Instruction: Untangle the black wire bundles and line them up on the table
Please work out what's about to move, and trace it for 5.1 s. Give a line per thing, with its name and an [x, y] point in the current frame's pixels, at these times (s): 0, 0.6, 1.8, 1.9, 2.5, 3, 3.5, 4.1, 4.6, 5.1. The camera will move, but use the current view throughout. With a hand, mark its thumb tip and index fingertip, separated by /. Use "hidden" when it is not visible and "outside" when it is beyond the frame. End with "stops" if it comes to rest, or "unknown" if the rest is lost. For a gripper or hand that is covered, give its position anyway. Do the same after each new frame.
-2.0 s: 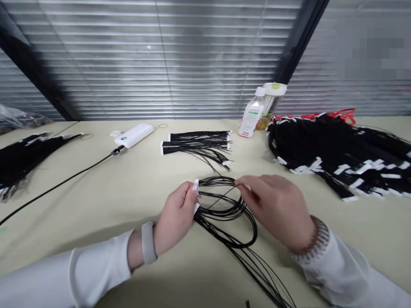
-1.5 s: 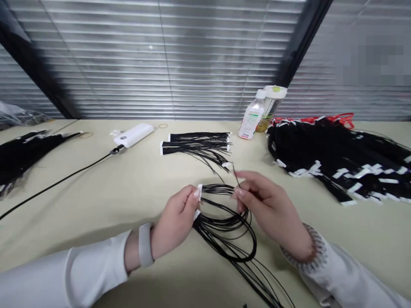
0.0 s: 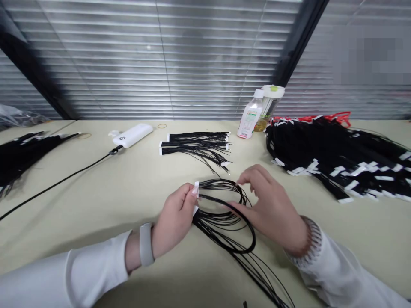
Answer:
black wire bundle with white connectors: [222, 217] [218, 208] [222, 215] [223, 216] [221, 212] [222, 217] [222, 219] [222, 220] [222, 221] [225, 231]
left hand: [197, 187]/[195, 204] [189, 183]/[192, 201] [193, 190]/[194, 206] [194, 191]/[195, 206] [194, 185]/[195, 201] [196, 187]/[196, 205] [196, 188]/[195, 206] [197, 188]/[196, 207] [198, 187]/[196, 207] [203, 191]/[199, 212]
right hand: [228, 199]/[238, 193] [219, 218]/[224, 227] [214, 225]/[220, 239] [214, 224]/[217, 237] [246, 185]/[241, 181] [238, 186]/[236, 185] [230, 199]/[234, 210] [227, 201]/[231, 214] [234, 199]/[227, 205] [231, 205]/[224, 210]

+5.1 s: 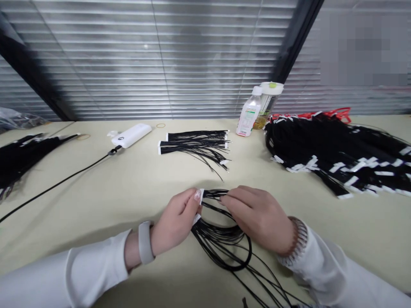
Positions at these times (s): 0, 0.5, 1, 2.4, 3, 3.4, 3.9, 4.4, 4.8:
black wire bundle with white connectors: [223, 228] [224, 236] [222, 221] [218, 216] [219, 215] [220, 216] [222, 221] [224, 224] [225, 229]
left hand: [201, 189]/[197, 210] [205, 195]/[201, 214] [195, 185]/[194, 205] [195, 184]/[193, 203] [194, 184]/[193, 202] [195, 185]/[194, 203] [196, 189]/[195, 207] [199, 194]/[198, 211] [202, 197]/[199, 215]
right hand: [229, 203]/[223, 208] [224, 204]/[218, 207] [225, 209]/[234, 210] [214, 219]/[223, 233] [220, 210]/[226, 220] [265, 168]/[261, 151] [230, 197]/[237, 209] [223, 202]/[236, 218] [221, 204]/[232, 220]

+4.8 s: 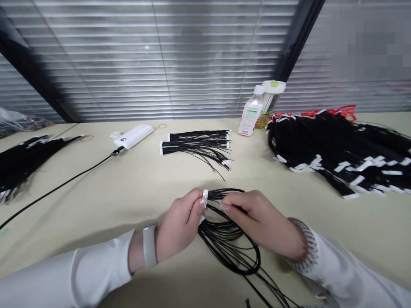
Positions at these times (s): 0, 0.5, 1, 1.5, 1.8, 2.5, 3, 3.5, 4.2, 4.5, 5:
black wire bundle with white connectors: [227, 229] [221, 214] [218, 205] [219, 207] [221, 208] [221, 204] [223, 214] [225, 223] stops
left hand: [204, 198]/[201, 215] [193, 182]/[194, 201] [187, 180]/[192, 198] [190, 184]/[190, 201] [190, 185]/[192, 203] [193, 180]/[194, 197] [198, 186]/[198, 202] [202, 190]/[200, 208] stops
right hand: [224, 204]/[234, 220] [224, 214]/[242, 224] [219, 215]/[227, 231] [211, 219]/[210, 232] [210, 220]/[210, 229] [227, 202]/[233, 213] [255, 175]/[245, 156] [227, 198]/[227, 204] [231, 202]/[227, 207] [230, 205]/[226, 209] [230, 207]/[226, 212]

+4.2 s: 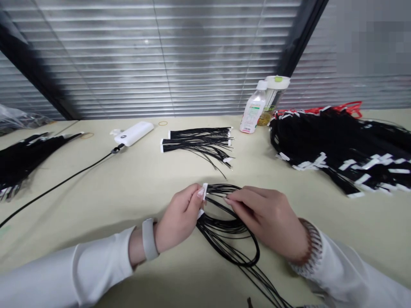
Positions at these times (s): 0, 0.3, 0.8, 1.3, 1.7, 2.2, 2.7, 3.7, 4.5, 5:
black wire bundle with white connectors: [227, 224] [226, 225] [226, 225] [226, 225] [226, 226] [226, 226] [226, 225] [228, 230] [224, 215] [222, 213]
left hand: [204, 188]/[200, 208] [204, 189]/[201, 208] [204, 189]/[200, 208] [204, 189]/[201, 208] [205, 190]/[201, 209] [204, 190]/[201, 210] [205, 188]/[201, 209] [207, 193]/[204, 213] [197, 182]/[197, 201] [197, 183]/[195, 201]
right hand: [232, 201]/[229, 206] [231, 204]/[227, 208] [232, 206]/[228, 211] [232, 205]/[229, 210] [233, 207]/[228, 212] [232, 205]/[228, 212] [235, 207]/[229, 212] [229, 206]/[226, 211] [229, 214]/[252, 227] [217, 225]/[229, 240]

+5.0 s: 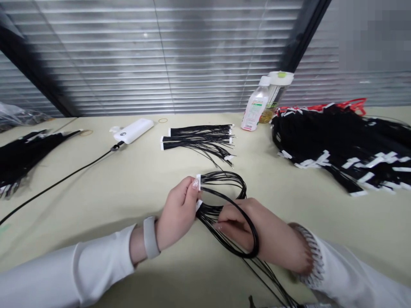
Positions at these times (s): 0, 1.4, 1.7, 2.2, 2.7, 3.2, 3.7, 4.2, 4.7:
black wire bundle with white connectors: [224, 211] [228, 221] [228, 221] [228, 222] [229, 223] [229, 223] [233, 231] [234, 234] [227, 216]
left hand: [198, 181]/[197, 200] [203, 187]/[201, 208] [203, 188]/[202, 208] [204, 190]/[202, 209] [205, 190]/[202, 210] [204, 190]/[201, 209] [211, 199]/[206, 215] [213, 203]/[207, 218] [202, 184]/[200, 202]
right hand: [219, 224]/[231, 239] [237, 192]/[244, 209] [234, 196]/[242, 211] [231, 195]/[244, 212] [232, 198]/[244, 214] [231, 200]/[246, 217] [227, 204]/[232, 217] [230, 205]/[229, 214] [237, 199]/[237, 190]

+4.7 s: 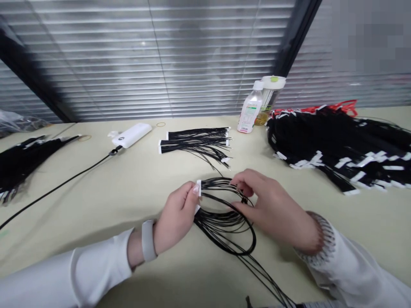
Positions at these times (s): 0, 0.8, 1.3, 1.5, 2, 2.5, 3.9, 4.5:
black wire bundle with white connectors: [223, 216] [220, 208] [222, 208] [221, 207] [224, 211] [221, 212] [223, 221] [225, 224]
left hand: [199, 186]/[197, 204] [190, 181]/[191, 201] [192, 182]/[192, 201] [191, 182]/[191, 201] [193, 185]/[194, 202] [194, 183]/[195, 198] [201, 187]/[197, 205] [203, 188]/[198, 206]
right hand: [233, 200]/[233, 191] [215, 223]/[227, 239] [218, 224]/[221, 234] [219, 227]/[218, 231] [210, 227]/[218, 231] [208, 218]/[220, 231] [228, 195]/[232, 206] [228, 197]/[228, 206]

